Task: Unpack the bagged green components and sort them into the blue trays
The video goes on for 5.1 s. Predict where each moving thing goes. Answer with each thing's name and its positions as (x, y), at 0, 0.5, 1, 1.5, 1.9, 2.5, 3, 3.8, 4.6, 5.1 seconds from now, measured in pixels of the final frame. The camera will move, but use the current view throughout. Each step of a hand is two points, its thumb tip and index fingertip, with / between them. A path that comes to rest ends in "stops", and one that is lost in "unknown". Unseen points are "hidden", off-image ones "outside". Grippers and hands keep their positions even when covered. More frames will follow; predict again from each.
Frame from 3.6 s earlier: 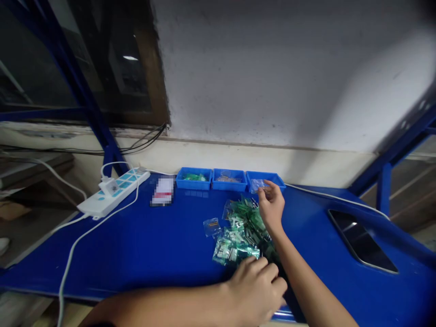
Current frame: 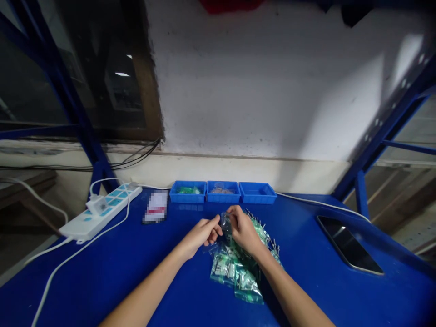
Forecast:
small clear plastic bag: (225, 223) (217, 223) (225, 217) (221, 223) (224, 217) (221, 211) (225, 216) stops
left hand: (220, 215)/(221, 234) (213, 209)/(217, 233) (218, 216)/(220, 215) (215, 219)/(222, 217) (218, 225)/(221, 222) (217, 215)/(217, 215) (216, 224)/(227, 219) (220, 222)/(227, 220) (218, 219)/(221, 219) (219, 215)/(224, 222)
right hand: (232, 216)/(227, 213) (225, 221)/(217, 221) (231, 208)/(223, 211) (226, 213)/(228, 210) (230, 216)/(226, 210) (228, 211)/(221, 219) (224, 215)/(225, 216) (229, 214)/(225, 220) (224, 217)/(221, 222) (227, 215)/(223, 216)

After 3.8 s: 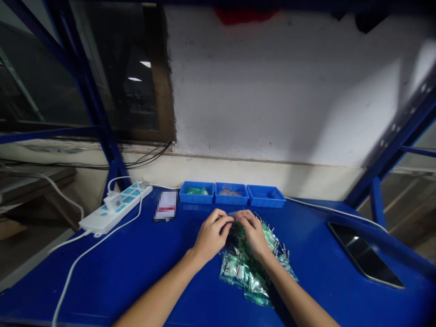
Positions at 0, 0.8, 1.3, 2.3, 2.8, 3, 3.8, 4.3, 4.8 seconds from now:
left hand: (228, 223)/(234, 221) (226, 219)/(229, 220) (227, 215)/(231, 223) (223, 212)/(227, 223) (229, 221)/(234, 221) (231, 226)/(234, 225) (225, 216)/(228, 219) (224, 221)/(229, 221) (222, 223)/(230, 225)
right hand: (237, 215)/(233, 221) (232, 218)/(228, 222) (235, 216)/(231, 217) (231, 220)/(224, 215) (238, 211)/(228, 218) (233, 214)/(228, 216) (228, 221)/(231, 206) (233, 223)/(232, 209) (231, 219)/(231, 224)

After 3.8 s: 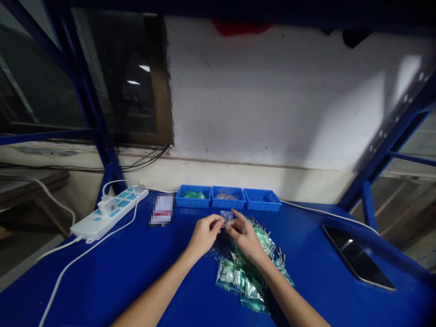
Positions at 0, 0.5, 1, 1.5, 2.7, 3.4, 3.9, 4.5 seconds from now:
small clear plastic bag: (227, 218) (227, 225) (226, 230) (223, 227) (225, 230) (220, 229) (230, 224) (224, 228)
left hand: (223, 220)/(225, 223) (221, 225)/(226, 225) (219, 227)/(227, 229) (222, 218)/(225, 232) (217, 224)/(222, 218) (222, 217)/(226, 235) (222, 222)/(230, 222) (220, 217)/(223, 233)
right hand: (226, 225)/(229, 210) (231, 228)/(230, 213) (229, 223)/(229, 228) (230, 229)/(222, 224) (229, 222)/(228, 223) (232, 232)/(222, 224) (235, 215)/(228, 229) (232, 229)/(223, 224)

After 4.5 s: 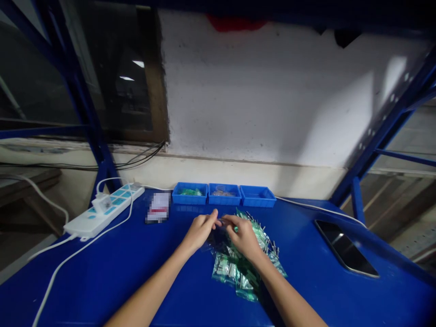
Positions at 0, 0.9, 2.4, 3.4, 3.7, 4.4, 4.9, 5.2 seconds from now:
small clear plastic bag: (221, 223) (230, 219) (226, 216) (226, 215) (221, 215) (218, 217) (228, 218) (225, 216)
left hand: (217, 213)/(220, 228) (222, 222)/(228, 222) (220, 217)/(220, 217) (218, 212)/(221, 223) (218, 216)/(218, 213) (215, 210)/(220, 220) (220, 222)/(224, 221) (219, 221)/(224, 219)
right hand: (228, 224)/(220, 220) (234, 210)/(228, 216) (231, 213)/(223, 221) (234, 219)/(225, 220) (232, 221)/(223, 220) (228, 220)/(224, 221) (232, 212)/(225, 222) (227, 215)/(225, 219)

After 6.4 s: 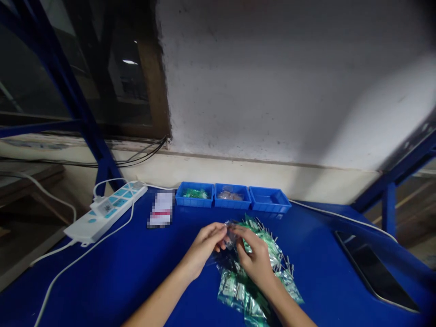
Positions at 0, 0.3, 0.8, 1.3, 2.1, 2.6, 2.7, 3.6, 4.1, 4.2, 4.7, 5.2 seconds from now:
small clear plastic bag: (230, 232) (196, 192) hidden hidden hidden hidden hidden hidden hidden hidden hidden hidden
bagged green component: hidden hidden hidden hidden (237, 229) (241, 226) (237, 222) (238, 219) (229, 216) (229, 215) (229, 220) (235, 219)
left hand: (224, 226)/(230, 231) (194, 195)/(196, 193) (216, 250)/(218, 243) (227, 232)/(228, 228) (229, 232)/(229, 231) (227, 225)/(229, 229) (225, 214)/(232, 225) (227, 229)/(239, 218) (228, 218)/(227, 214) (228, 218)/(227, 216) (223, 212)/(222, 221) (228, 218)/(228, 220)
right hand: (240, 241)/(229, 232) (241, 234)/(234, 223) (239, 233)/(237, 220) (238, 232)/(237, 225) (243, 228)/(242, 220) (251, 216)/(246, 218) (245, 212)/(239, 213) (242, 215)/(237, 228) (236, 220)/(235, 231) (237, 220)/(236, 227) (237, 220)/(235, 222) (247, 215)/(240, 224)

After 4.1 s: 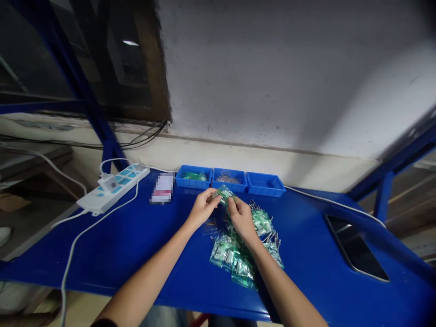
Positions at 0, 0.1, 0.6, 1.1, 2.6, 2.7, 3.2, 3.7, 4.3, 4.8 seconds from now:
left hand: (222, 196)/(222, 193) (222, 196)/(222, 195) (217, 190)/(217, 199) (222, 196)/(223, 198) (224, 202)/(229, 197) (219, 196)/(225, 199) (221, 197)/(223, 195) (216, 190)/(223, 198) (225, 206)/(233, 202) (220, 194)/(223, 193)
right hand: (229, 198)/(228, 208) (230, 197)/(229, 204) (230, 197)/(229, 200) (240, 193)/(234, 202) (233, 197)/(228, 197) (231, 200)/(226, 194) (228, 201)/(225, 198) (233, 203)/(226, 196) (236, 195)/(230, 202) (227, 203)/(223, 196)

